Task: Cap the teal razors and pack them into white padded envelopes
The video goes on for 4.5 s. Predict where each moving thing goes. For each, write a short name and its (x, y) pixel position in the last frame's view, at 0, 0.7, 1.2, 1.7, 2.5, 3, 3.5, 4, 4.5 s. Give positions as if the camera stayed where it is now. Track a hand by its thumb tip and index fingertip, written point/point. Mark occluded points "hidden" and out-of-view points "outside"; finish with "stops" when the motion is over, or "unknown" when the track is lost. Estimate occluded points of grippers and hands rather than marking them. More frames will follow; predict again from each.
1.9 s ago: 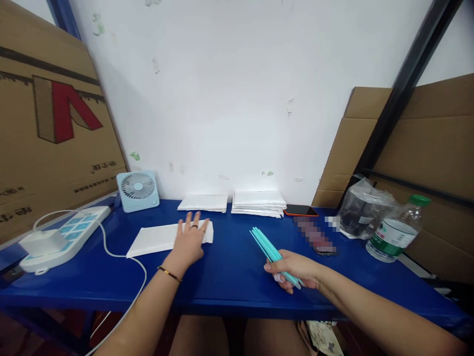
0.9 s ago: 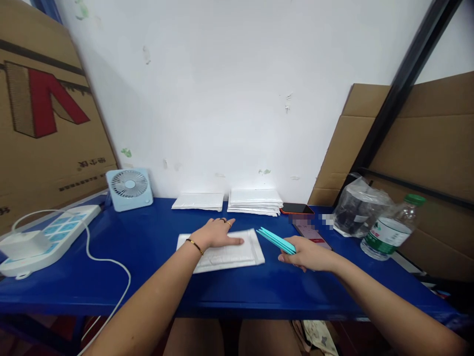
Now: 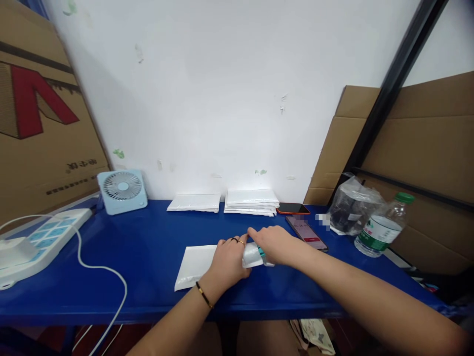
white padded envelope: (220, 262) (241, 221) (251, 243) (244, 264) (195, 197) stops
white padded envelope: (251, 195) (251, 195) (251, 195) (251, 195) (251, 195) (248, 192) (237, 196) (233, 205) (222, 206)
left hand: (247, 269)/(250, 240) (250, 211)/(254, 199) (244, 248)/(249, 248) (240, 304)/(246, 296) (186, 202)/(186, 201) (195, 203)/(194, 198) (226, 217)/(226, 190) (233, 195)/(240, 199) (223, 195)/(227, 199)
right hand: (268, 253)/(253, 238) (264, 203)/(253, 191) (273, 255)/(270, 257) (262, 301)/(256, 294) (221, 185)/(223, 185) (267, 186)/(270, 187) (255, 192)/(265, 186) (260, 213)/(252, 210) (258, 211)/(255, 217)

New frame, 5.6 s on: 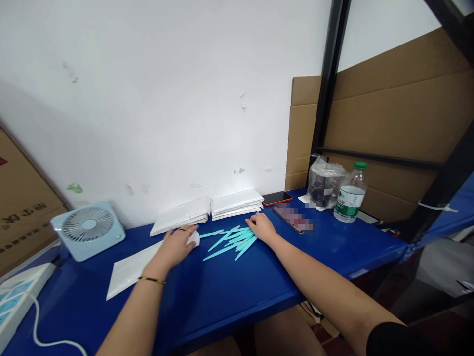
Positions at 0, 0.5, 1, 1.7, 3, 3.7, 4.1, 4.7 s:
teal razor: hidden hidden (228, 236) (228, 236) (226, 226) (231, 219) stops
left hand: (192, 243)/(196, 228) (223, 230)/(224, 233) (224, 228)/(224, 227) (223, 234)/(221, 232) (224, 233)/(221, 232) (225, 237)/(223, 238) (233, 238)/(230, 239) (232, 236)/(230, 239)
right hand: (247, 218)/(252, 227) (240, 223)/(242, 226) (245, 223)/(246, 222) (245, 225)/(247, 224) (254, 229)/(254, 226) (245, 233)/(247, 231) (253, 236)/(254, 233) (250, 230)/(251, 227)

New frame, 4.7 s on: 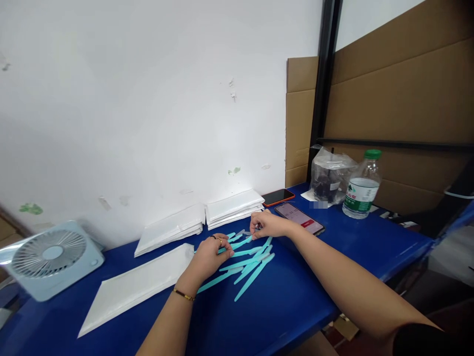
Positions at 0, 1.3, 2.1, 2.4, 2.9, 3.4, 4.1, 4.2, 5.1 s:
teal razor: (213, 282) (213, 282) (213, 282) (213, 282) (213, 282) (225, 267) (232, 256) (232, 256) hidden
teal razor: (249, 269) (249, 269) (249, 269) (249, 269) (249, 269) (249, 269) (252, 269) (249, 265) (234, 259)
left hand: (232, 250)/(230, 254) (226, 246)/(221, 233) (228, 244)/(228, 248) (226, 250)/(227, 240) (231, 247)/(229, 249) (227, 272)/(224, 273) (231, 258)/(229, 244) (231, 260)/(229, 245) (232, 263)/(229, 248)
right hand: (252, 241)/(254, 237) (273, 246)/(268, 241) (253, 235)/(252, 231) (258, 244)/(255, 238) (255, 240)/(255, 237) (247, 251)/(246, 248) (273, 253)/(266, 247) (273, 256)/(268, 251) (275, 269)/(268, 260)

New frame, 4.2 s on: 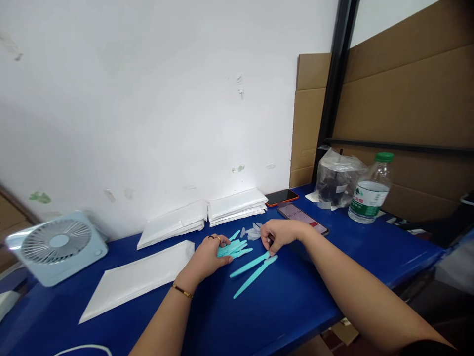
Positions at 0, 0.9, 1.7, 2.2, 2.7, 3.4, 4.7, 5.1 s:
teal razor: (250, 264) (236, 257) hidden hidden hidden hidden hidden hidden
teal razor: (255, 276) (254, 281) (225, 234) stops
teal razor: hidden hidden hidden hidden hidden hidden (225, 246) (229, 237)
clear razor cap: hidden hidden hidden (245, 230) (248, 220) (241, 225) hidden hidden
clear razor cap: hidden hidden hidden hidden hidden hidden (253, 237) (244, 233)
left hand: (232, 257)/(230, 242) (233, 260)/(230, 246) (220, 234)/(221, 243) (217, 236)/(217, 238) (217, 234)/(219, 239) (223, 236)/(225, 241) (221, 248)/(220, 251) (222, 241)/(221, 243)
right hand: (275, 257)/(269, 251) (277, 270)/(269, 260) (262, 233)/(260, 234) (244, 236)/(244, 234) (246, 220)/(246, 217) (240, 221)/(246, 227) (257, 240)/(256, 239) (250, 231)/(249, 233)

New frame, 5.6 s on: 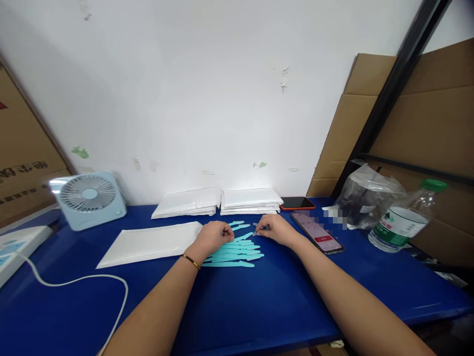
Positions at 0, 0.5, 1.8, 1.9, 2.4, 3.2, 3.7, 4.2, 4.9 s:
teal razor: hidden hidden hidden (233, 245) (237, 243) (237, 228) (240, 231) (238, 233) hidden
teal razor: hidden hidden hidden hidden hidden (234, 244) (234, 244) (234, 244) (240, 228)
clear razor cap: (256, 231) (254, 233) (247, 232) (245, 232) hidden hidden hidden hidden hidden
clear razor cap: hidden hidden hidden hidden (267, 234) (260, 229) (256, 226) hidden hidden
clear razor cap: hidden hidden hidden hidden hidden hidden hidden (280, 236) (259, 222)
left hand: (233, 238)/(232, 240) (227, 241)/(231, 241) (230, 235)/(232, 235) (231, 233)/(232, 233) (234, 243)/(233, 245) (228, 230)/(229, 233) (230, 232)/(230, 233) (231, 239)/(230, 234) (237, 229)/(233, 234)
right hand: (258, 233)/(256, 233) (257, 233)/(254, 234) (248, 233)/(245, 235) (248, 231)/(245, 232) (271, 235)/(269, 234) (263, 231)/(265, 229) (259, 231)/(259, 228) (282, 230)/(278, 230) (263, 216)/(262, 215)

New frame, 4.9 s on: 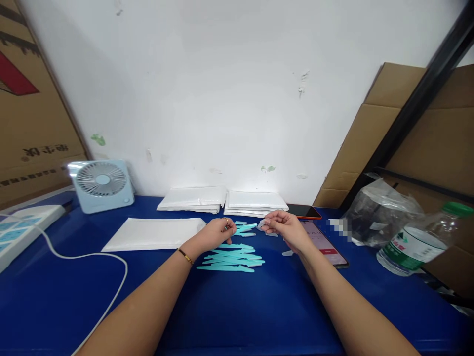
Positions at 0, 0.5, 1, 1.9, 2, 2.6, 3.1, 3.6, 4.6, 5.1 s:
teal razor: hidden (235, 247) (236, 245) (242, 228) (243, 228) hidden hidden hidden hidden hidden
teal razor: hidden hidden hidden (235, 253) (235, 253) (237, 252) (240, 252) (241, 237) (241, 240) hidden
teal razor: hidden hidden hidden hidden hidden hidden hidden (235, 253) (239, 250) (240, 236)
clear razor cap: (287, 253) (285, 252) (283, 252) (258, 227) (256, 227) hidden hidden hidden hidden hidden
clear razor cap: hidden hidden hidden hidden hidden (279, 233) (271, 234) (262, 235) hidden hidden
left hand: (239, 229)/(234, 234) (240, 230)/(236, 235) (234, 247)/(231, 244) (234, 233)/(232, 233) (235, 234)/(234, 234) (236, 251)/(234, 246) (236, 253)/(234, 253) (237, 240)/(232, 241) (235, 248)/(234, 250) (236, 237)/(233, 241)
right hand: (267, 220)/(266, 219) (258, 228)/(257, 225) (289, 257)/(286, 252) (264, 229)/(264, 225) (262, 232)/(261, 227) (284, 234)/(284, 232) (271, 231)/(272, 229) (265, 234)/(262, 232) (273, 236)/(271, 237) (263, 237)/(262, 239)

